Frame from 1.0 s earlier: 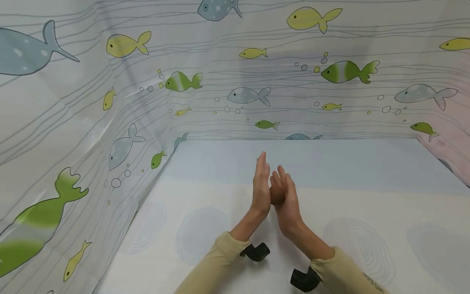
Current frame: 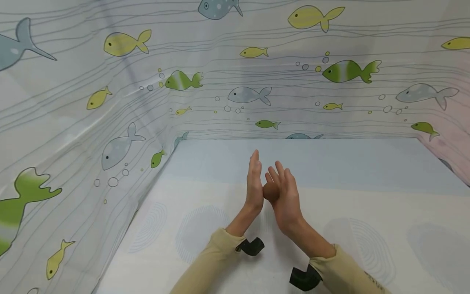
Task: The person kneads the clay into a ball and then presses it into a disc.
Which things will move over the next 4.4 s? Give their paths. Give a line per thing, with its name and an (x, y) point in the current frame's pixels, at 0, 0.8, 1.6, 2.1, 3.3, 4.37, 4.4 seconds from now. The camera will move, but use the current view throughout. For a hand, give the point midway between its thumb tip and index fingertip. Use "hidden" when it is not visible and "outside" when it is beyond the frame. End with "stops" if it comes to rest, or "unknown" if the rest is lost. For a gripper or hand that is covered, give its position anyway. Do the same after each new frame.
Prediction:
brown clay lump: (271, 192) (285, 194) (280, 193) (272, 195) (271, 193) (290, 195) (290, 195)
left hand: (253, 156) (275, 167) (268, 160) unknown
right hand: (278, 165) (291, 160) (281, 167) (271, 174) (276, 172) (297, 162) (298, 162)

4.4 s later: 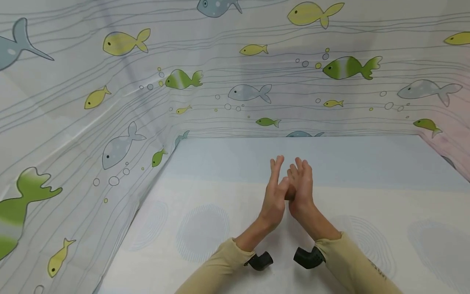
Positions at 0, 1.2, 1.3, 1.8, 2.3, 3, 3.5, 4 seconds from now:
brown clay lump: (290, 193) (276, 194) (275, 194) (273, 193) (281, 194) (291, 196) (294, 196) (283, 196)
left hand: (280, 167) (263, 156) (261, 155) (257, 156) (270, 164) (283, 172) (287, 170) (275, 164)
right hand: (298, 159) (278, 170) (277, 170) (280, 168) (290, 162) unknown

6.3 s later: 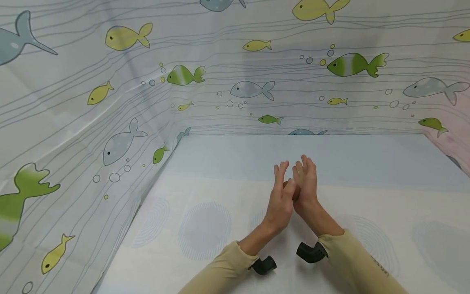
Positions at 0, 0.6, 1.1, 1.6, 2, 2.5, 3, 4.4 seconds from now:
brown clay lump: (296, 192) (287, 193) (280, 189) (272, 189) (284, 191) (290, 192) (289, 192) (274, 190)
left hand: (286, 171) (278, 163) (265, 155) (254, 150) (272, 163) (281, 168) (280, 163) (259, 156)
right hand: (302, 157) (286, 166) (279, 172) (276, 171) (285, 160) (293, 157) (287, 162) (282, 168)

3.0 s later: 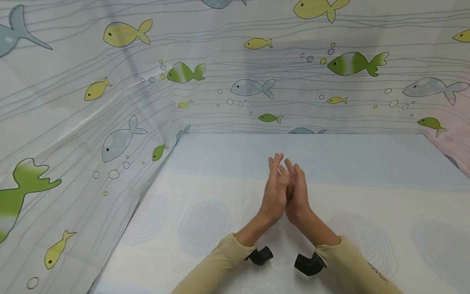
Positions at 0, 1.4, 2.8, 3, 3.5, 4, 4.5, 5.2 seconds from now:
brown clay lump: (289, 190) (274, 189) (297, 190) (293, 192) (277, 190) (274, 189) (287, 192) (295, 189)
left hand: (280, 161) (260, 154) (293, 171) (285, 166) (265, 158) (259, 153) (277, 165) (287, 172)
right hand: (287, 161) (283, 166) (304, 160) (294, 166) (280, 175) (280, 174) (290, 163) (305, 155)

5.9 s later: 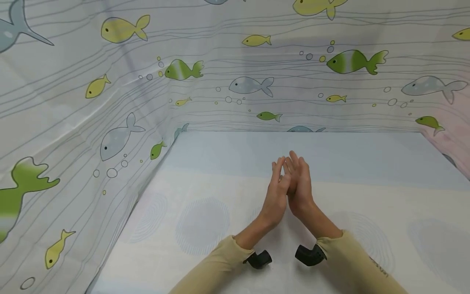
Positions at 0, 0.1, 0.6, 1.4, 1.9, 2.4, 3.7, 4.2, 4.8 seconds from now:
brown clay lump: (292, 187) (287, 187) (278, 181) (274, 180) (283, 181) (296, 186) hidden hidden hidden
right hand: (292, 154) (286, 156) (276, 159) (270, 171) (278, 174) (289, 179) (275, 189) (272, 190) (270, 188)

